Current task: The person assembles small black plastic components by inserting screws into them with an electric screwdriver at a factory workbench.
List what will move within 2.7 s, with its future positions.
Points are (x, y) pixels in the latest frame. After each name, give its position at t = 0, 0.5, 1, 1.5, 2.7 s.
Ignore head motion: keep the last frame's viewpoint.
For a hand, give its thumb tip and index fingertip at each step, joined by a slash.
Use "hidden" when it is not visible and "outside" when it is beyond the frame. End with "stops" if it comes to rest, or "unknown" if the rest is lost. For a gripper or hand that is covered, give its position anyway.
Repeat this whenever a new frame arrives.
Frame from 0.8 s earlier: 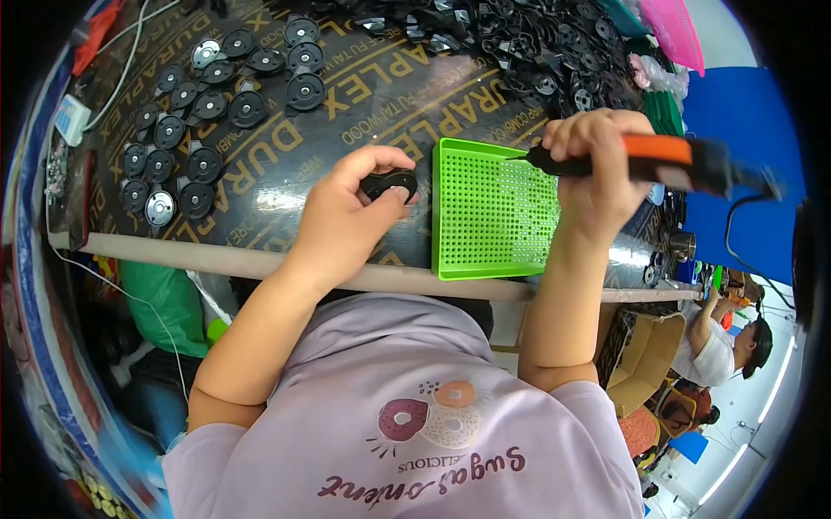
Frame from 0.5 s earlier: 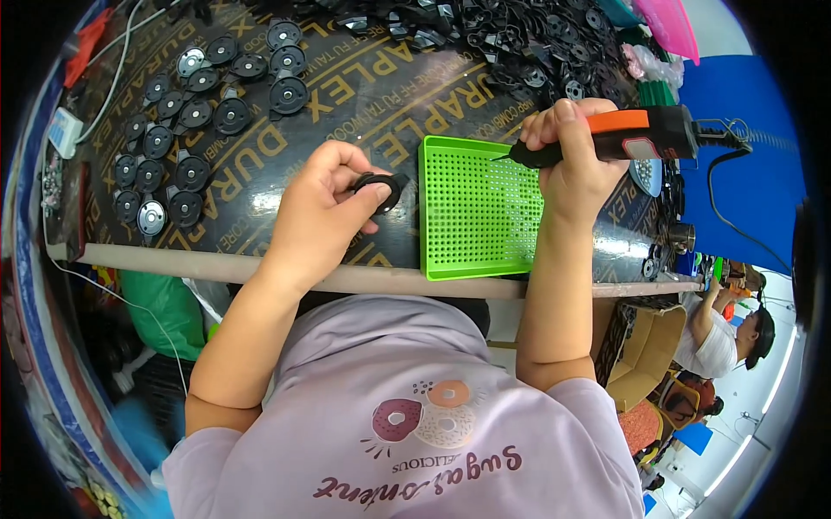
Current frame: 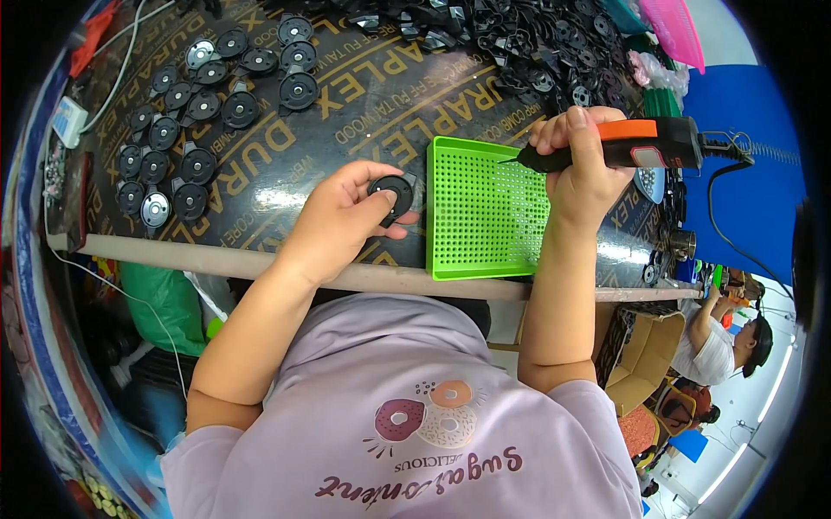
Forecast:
black and orange electric screwdriver: (615, 145) (614, 142) (629, 156) (559, 173) (630, 194)
round black plastic component: (391, 196) (392, 195) (393, 194) (397, 191) (328, 313)
left hand: (392, 195)/(401, 177) (393, 192)/(403, 178) (397, 191)/(404, 178) (402, 187)/(410, 174) (321, 310)/(342, 300)
right hand: (568, 108)/(581, 121) (565, 106)/(578, 119) (609, 119)/(607, 124) (466, 145)/(509, 135) (613, 193)/(606, 162)

